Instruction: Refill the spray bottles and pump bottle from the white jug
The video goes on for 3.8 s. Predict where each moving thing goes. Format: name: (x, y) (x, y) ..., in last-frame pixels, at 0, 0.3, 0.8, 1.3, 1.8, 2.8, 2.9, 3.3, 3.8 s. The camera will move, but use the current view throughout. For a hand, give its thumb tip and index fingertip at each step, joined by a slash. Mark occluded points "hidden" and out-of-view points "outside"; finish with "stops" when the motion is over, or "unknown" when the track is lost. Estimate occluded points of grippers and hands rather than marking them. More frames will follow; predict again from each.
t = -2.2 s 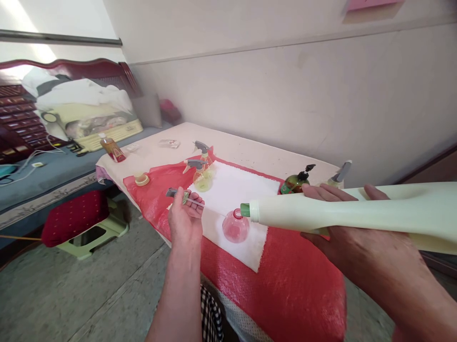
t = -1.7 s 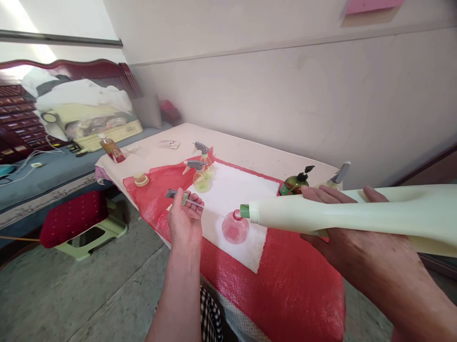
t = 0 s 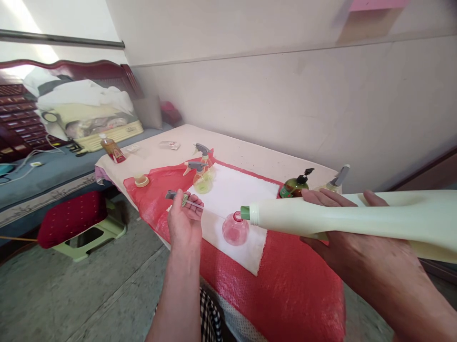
white jug with green spout: (364, 220) (362, 220) (361, 220) (329, 217) (262, 178) (257, 182) stops
pink spray bottle: (235, 229) (235, 229) (235, 229) (235, 229) (235, 229) (237, 233) (242, 234) (279, 237) (287, 241)
grey spray head of the pink bottle: (178, 197) (177, 196) (176, 197) (170, 198) (168, 197) (196, 185) (205, 184) (247, 195) (255, 198)
left hand: (182, 190)/(187, 194) (181, 190)/(187, 194) (181, 190)/(186, 194) (175, 191)/(180, 194) (171, 190)/(177, 193) (208, 185)/(213, 189) (219, 186)/(223, 190) (257, 200)/(265, 204) (269, 204)/(273, 204)
right hand: (308, 220)/(298, 197) (310, 220)/(297, 204) (307, 223)/(298, 200) (303, 221)/(317, 213) (257, 182)/(264, 177) (231, 238)/(243, 216) (238, 244)/(249, 219) (273, 248)/(287, 223) (282, 253)/(299, 221)

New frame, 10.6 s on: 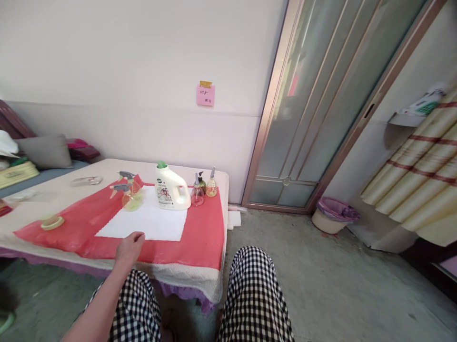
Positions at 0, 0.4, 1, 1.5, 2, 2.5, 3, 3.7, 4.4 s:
yellow spray bottle: (131, 200) (131, 200) (135, 194) (146, 197) (185, 203) (179, 200) (174, 202) (173, 205) (169, 211)
grey spray head of the yellow bottle: (121, 189) (121, 189) (124, 186) (127, 187) (167, 183) (159, 184) (152, 187) (153, 186) (148, 190)
left hand: (142, 235)/(143, 236) (144, 235)/(147, 235) (138, 200)/(127, 199) (144, 195)/(137, 195) (180, 197)/(179, 193) (164, 190)/(168, 197) (159, 192)/(164, 198) stops

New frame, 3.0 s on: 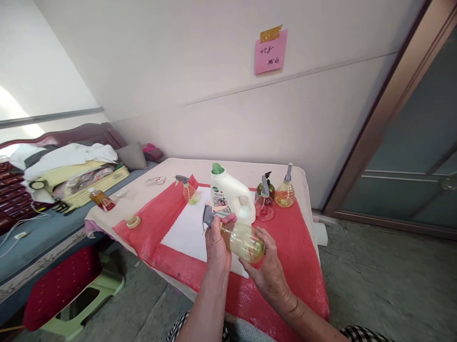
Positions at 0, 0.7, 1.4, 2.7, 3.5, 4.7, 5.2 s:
white jug with green spout: (231, 196) (231, 196) (231, 196) (231, 196) (230, 188) (283, 217) (281, 215)
yellow spray bottle: (245, 242) (243, 245) (236, 251) (212, 241) stops
grey spray head of the yellow bottle: (209, 217) (211, 214) (204, 218) (137, 235) (140, 231) (143, 232) (144, 233)
left hand: (218, 215)/(225, 222) (219, 213)/(225, 222) (216, 214)/(224, 221) (148, 226)/(160, 226) (152, 223)/(163, 223) stops
right hand: (245, 254)/(257, 233) (256, 237)/(244, 236) (242, 259)/(239, 236) (215, 250)/(226, 228) (217, 198)/(230, 186) (256, 222)/(246, 208) (260, 222)/(242, 210)

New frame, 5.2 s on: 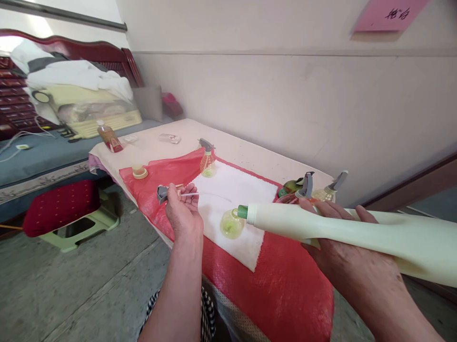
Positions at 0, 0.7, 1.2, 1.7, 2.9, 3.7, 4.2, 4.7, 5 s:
right hand: (315, 230)/(292, 207) (314, 228)/(296, 200) (316, 227)/(293, 203) (315, 227)/(296, 202) (314, 228)/(295, 201) (318, 230)/(298, 198) stops

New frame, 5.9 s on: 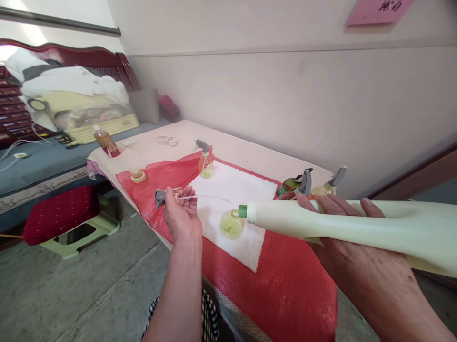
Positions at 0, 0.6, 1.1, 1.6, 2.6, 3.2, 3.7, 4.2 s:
right hand: (320, 226)/(295, 198) (320, 227)/(294, 199) (320, 225)/(294, 198) (320, 226)/(296, 200) (321, 226)/(294, 197) (319, 225)/(293, 195) (326, 228)/(326, 196) unknown

